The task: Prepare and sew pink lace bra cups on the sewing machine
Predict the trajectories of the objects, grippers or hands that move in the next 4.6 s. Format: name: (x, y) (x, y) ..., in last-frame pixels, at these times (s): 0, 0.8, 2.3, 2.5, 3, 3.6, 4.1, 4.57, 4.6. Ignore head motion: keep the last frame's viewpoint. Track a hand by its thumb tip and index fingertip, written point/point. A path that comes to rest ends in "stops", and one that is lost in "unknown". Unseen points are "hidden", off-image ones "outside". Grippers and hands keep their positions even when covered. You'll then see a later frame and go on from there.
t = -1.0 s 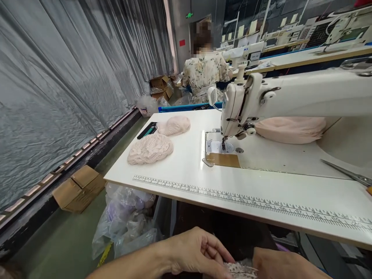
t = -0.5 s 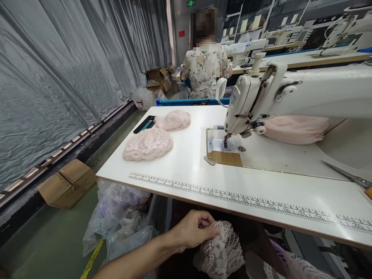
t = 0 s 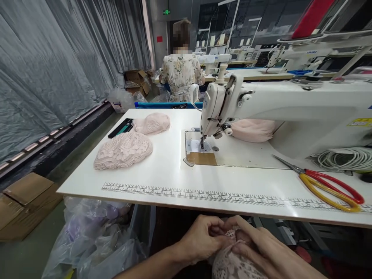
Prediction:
pink lace bra cup with mesh lining: (234, 260) (241, 264) (237, 271) (243, 268) (248, 266) (249, 272) (243, 272) (247, 275) (246, 276)
left hand: (234, 241)/(230, 237) (243, 275)/(232, 250) outside/(227, 264) outside/(222, 270) outside outside/(231, 276) outside/(231, 253) outside outside
right hand: (235, 246)/(226, 235) (234, 248)/(244, 260) (240, 264)/(237, 271) (242, 263)/(230, 263) (256, 266)/(254, 274) (252, 269)/outside (250, 261)/outside (256, 277)/outside (256, 278)/outside

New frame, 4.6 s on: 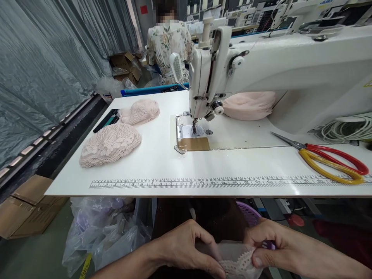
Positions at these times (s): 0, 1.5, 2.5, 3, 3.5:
pink lace bra cup with mesh lining: (236, 260) (224, 261) (225, 256) (221, 262) (221, 264)
left hand: outside/(226, 271) (214, 268)/(214, 261) (218, 277)/(218, 256) (224, 276)/(222, 263) outside/(211, 269)
right hand: (246, 263)/(257, 274) (227, 264)/(240, 268) (224, 261)/(228, 264) (234, 273)/(230, 267) (233, 270)/(234, 265)

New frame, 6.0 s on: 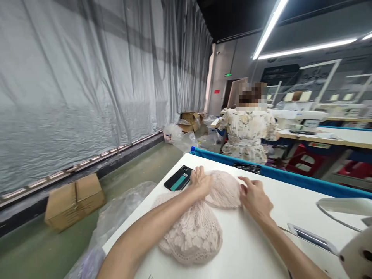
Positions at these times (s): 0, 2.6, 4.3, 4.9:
pink lace panel: hidden outside (232, 251) (232, 251)
left hand: (213, 186)/(213, 179) outside unknown

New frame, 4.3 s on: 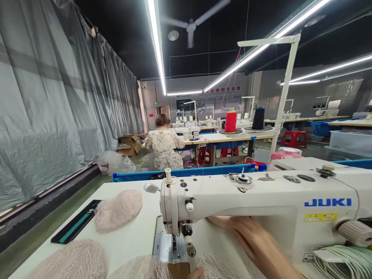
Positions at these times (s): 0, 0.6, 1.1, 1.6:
sheer pink mesh piece: (220, 221) (240, 243) outside outside
right hand: (232, 228)/(224, 224) (219, 199)/(218, 192) (330, 250)/(325, 264) outside

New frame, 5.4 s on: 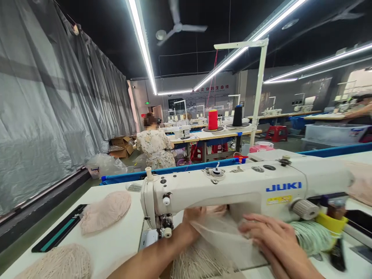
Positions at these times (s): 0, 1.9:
sheer pink mesh piece: (227, 239) outside
left hand: (215, 217)/(211, 208) outside
right hand: (254, 236)/(245, 236) outside

